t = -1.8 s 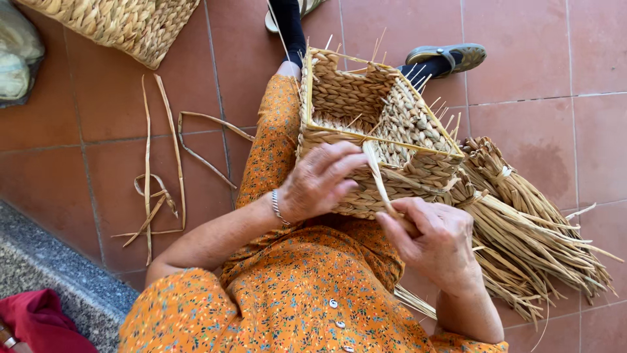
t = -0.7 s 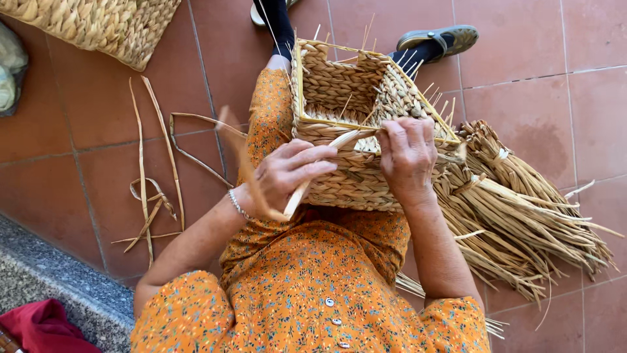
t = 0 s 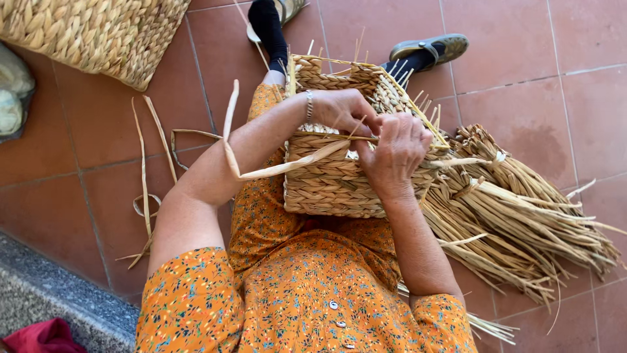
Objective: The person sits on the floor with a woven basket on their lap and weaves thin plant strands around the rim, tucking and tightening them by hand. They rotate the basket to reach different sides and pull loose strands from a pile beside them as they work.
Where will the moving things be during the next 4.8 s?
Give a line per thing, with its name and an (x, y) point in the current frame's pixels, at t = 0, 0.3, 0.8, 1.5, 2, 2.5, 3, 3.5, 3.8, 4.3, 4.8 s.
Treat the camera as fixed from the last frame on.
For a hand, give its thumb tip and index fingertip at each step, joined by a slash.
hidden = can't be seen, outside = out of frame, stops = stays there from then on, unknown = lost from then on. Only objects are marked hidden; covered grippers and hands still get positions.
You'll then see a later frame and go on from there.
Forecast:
dried plant strand: (446, 163) (391, 164) (296, 67) (364, 126) (353, 115) (338, 119) (333, 139) (378, 146) (328, 80) (353, 108) (319, 118)
left hand: (369, 136)/(374, 135) (331, 116)/(341, 112) (280, 20)/(292, 19) (332, 128)/(331, 126) (321, 146)/(323, 144) (323, 149)/(316, 140) (326, 153)/(324, 147) (336, 143)/(333, 137) (290, 100)/(293, 86) (354, 134)/(357, 148) (322, 166)/(321, 168)
right hand: (359, 133)/(377, 120) (333, 166)/(343, 147) (333, 172)/(336, 148) (339, 173)/(333, 144) (339, 173)/(329, 148) (337, 171)/(329, 147) (354, 149)/(361, 131) (352, 150)/(358, 134) (349, 150)/(354, 133) (342, 158)/(347, 139) (342, 156)/(351, 126)

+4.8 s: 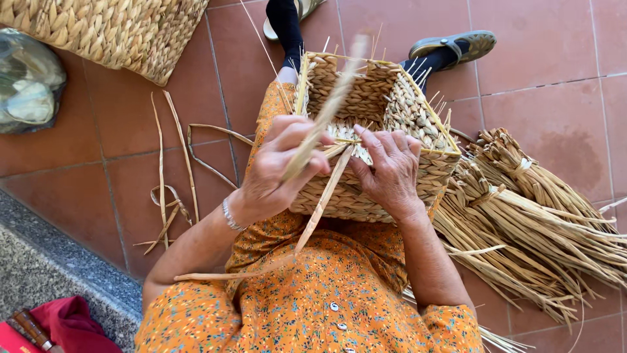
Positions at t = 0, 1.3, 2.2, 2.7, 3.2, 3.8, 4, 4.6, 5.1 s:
long dried plant strand: (294, 253) (243, 126) (227, 164) (208, 168) (209, 164) (229, 178) (235, 150) (224, 185) (291, 192)
dried plant strand: (323, 118) (247, 185) (288, 183) (252, 182) (260, 182) (260, 180) (260, 179) (260, 165) (243, 173)
left hand: (324, 167)/(324, 169) (331, 158)/(341, 142) (301, 148)/(294, 143) (317, 169)/(311, 161) (326, 145)/(325, 138) (314, 146)/(314, 141) (300, 138)/(308, 152) (212, 191)/(206, 183) (312, 171)/(315, 153)
right hand: (350, 156)/(361, 126) (347, 140)/(341, 131) (343, 132)/(351, 126) (332, 142)/(331, 138) (333, 145)/(332, 141) (334, 143)/(334, 135) (341, 145)/(342, 139) (336, 163)/(326, 143) (339, 162)/(332, 148)

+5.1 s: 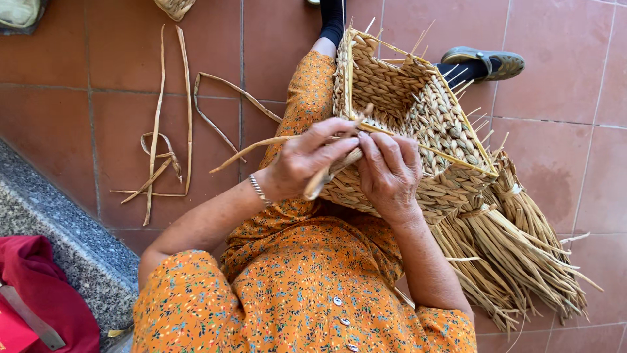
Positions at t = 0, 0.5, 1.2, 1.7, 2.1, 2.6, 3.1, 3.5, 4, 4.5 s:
rectangular woven basket in progress: (407, 127) (408, 128) (405, 131) (407, 132) (406, 124) (407, 131) (406, 131) (409, 122) (351, 99) (340, 114)
long dried plant strand: (328, 172) (344, 176) (346, 165) (356, 129) (339, 87) (331, 50) (395, 43) stops
left hand: (339, 154)/(350, 136) (339, 160)/(352, 149) (356, 129)/(366, 130) (357, 53)/(357, 45) (335, 27)/(333, 22) (352, 126)/(357, 128) (345, 87)/(355, 85) (272, 93)/(275, 82) (251, 63)/(241, 54) (254, 109)/(229, 90)
right hand: (364, 150)/(364, 134) (360, 156)/(364, 135) (358, 153)/(363, 128) (378, 166)/(381, 159) (388, 158)/(421, 138) (382, 147)/(417, 118) (387, 131)/(416, 108) (476, 91)/(476, 96) (519, 74)/(479, 82) (460, 92)/(435, 102)

